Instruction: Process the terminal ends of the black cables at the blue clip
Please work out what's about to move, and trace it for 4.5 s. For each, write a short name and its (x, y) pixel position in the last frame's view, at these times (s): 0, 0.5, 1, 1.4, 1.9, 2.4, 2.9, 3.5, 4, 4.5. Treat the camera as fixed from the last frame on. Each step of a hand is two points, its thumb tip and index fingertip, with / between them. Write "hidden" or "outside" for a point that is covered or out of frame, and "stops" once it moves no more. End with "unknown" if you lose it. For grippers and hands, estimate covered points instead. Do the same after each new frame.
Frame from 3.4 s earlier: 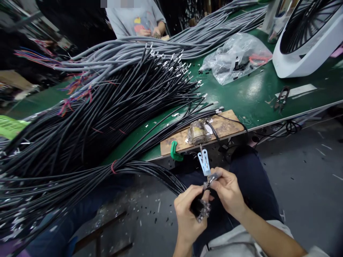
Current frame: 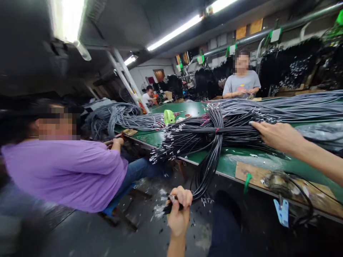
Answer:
black cable bundle with red band: (218, 131) (239, 161) (231, 160) (229, 159) (222, 154) (227, 154) stops
left hand: (177, 201)/(183, 207) (197, 221)/(197, 234) outside outside outside (254, 228)/(257, 236) (265, 240)/(267, 248) (277, 231)/(272, 234) (276, 232)/(277, 237) (275, 256)/outside

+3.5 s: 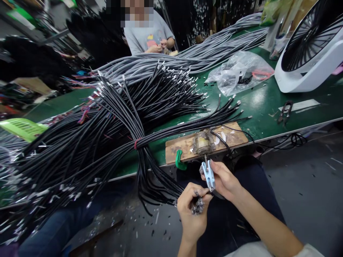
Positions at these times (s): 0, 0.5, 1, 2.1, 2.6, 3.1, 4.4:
left hand: (209, 193)/(207, 199) (209, 194)/(211, 197) (215, 209)/(221, 213) (214, 210)/(219, 210) (214, 205)/(218, 204) (211, 203)/(215, 203) (205, 197)/(208, 212)
right hand: (210, 161)/(203, 171) (222, 162)/(213, 174) (220, 206)/(218, 203) (218, 193)/(223, 202) (214, 197)/(219, 197) (216, 193)/(214, 197) (212, 198)/(209, 193)

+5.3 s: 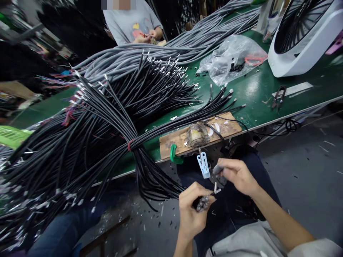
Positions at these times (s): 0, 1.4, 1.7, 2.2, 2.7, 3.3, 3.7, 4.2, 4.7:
left hand: (211, 196)/(213, 202) (206, 183)/(206, 189) (206, 186)/(207, 192) (211, 196)/(209, 197) (205, 189)/(207, 196) (211, 192)/(213, 201) (204, 187)/(207, 201) (210, 195)/(211, 199) (203, 191)/(201, 196)
right hand: (221, 171)/(214, 174) (201, 153)/(197, 166) (215, 150)/(206, 164) (207, 194)/(207, 194) (211, 183)/(209, 186) (210, 173)/(210, 173) (208, 187)/(210, 188) (218, 188)/(215, 190) (204, 152)/(198, 167)

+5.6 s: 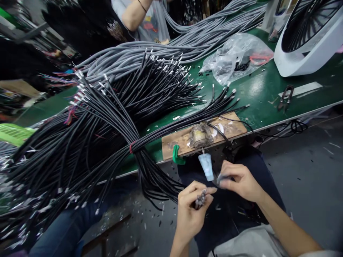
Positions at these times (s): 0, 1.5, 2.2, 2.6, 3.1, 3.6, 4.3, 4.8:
left hand: (211, 193)/(216, 195) (211, 191)/(207, 208) (212, 196)/(204, 205) (209, 187)/(209, 190) (213, 193)/(213, 200) (206, 196)/(208, 200) (215, 195)/(211, 205) (211, 196)/(211, 202)
right hand: (217, 186)/(217, 186) (213, 185)/(216, 189) (209, 154)/(204, 169) (210, 153)/(201, 171) (217, 188)/(219, 184) (212, 186)/(209, 193) (224, 172)/(222, 179) (216, 189)/(213, 193)

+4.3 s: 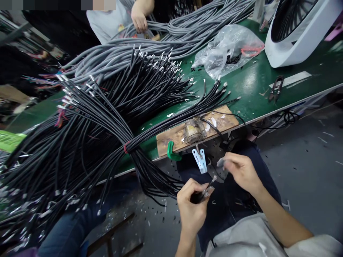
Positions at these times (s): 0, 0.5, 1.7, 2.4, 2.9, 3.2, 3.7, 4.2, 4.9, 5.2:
left hand: (210, 187)/(206, 196) (207, 188)/(207, 194) (209, 186)/(210, 189) (205, 189)/(206, 197) (200, 184)/(203, 192) (203, 184)/(204, 189) (206, 186)/(205, 193) (202, 183)/(205, 189) (206, 192)/(206, 201) (209, 187)/(205, 198)
right hand: (218, 164)/(216, 171) (211, 181)/(207, 185) (212, 174)/(211, 182) (214, 183)/(208, 166) (212, 179)/(213, 168) (210, 182)/(212, 169) (212, 175)/(214, 166) (210, 181)/(207, 187) (215, 195)/(216, 205) (207, 179)/(220, 187)

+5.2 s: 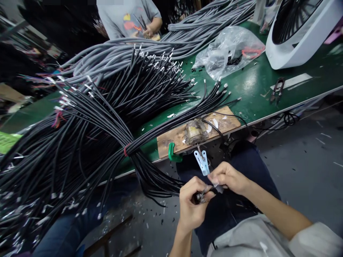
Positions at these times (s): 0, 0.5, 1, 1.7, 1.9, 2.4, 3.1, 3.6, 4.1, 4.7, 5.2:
left hand: (212, 189)/(208, 200) (207, 183)/(199, 193) (210, 187)/(205, 195) (210, 188)/(210, 191) (210, 186)/(211, 192) (206, 184)/(209, 197) (210, 184)/(210, 191) (210, 182)/(210, 188) (205, 180)/(209, 188) (212, 188)/(208, 195) (206, 179)/(205, 185)
right hand: (210, 181)/(223, 189) (200, 150)/(197, 163) (217, 150)/(210, 161) (214, 178)/(212, 183) (212, 178)/(212, 182) (210, 181)/(216, 172) (213, 173)/(215, 167) (218, 176)/(216, 174) (212, 177)/(209, 184) (210, 166)/(213, 176) (205, 151)/(197, 166)

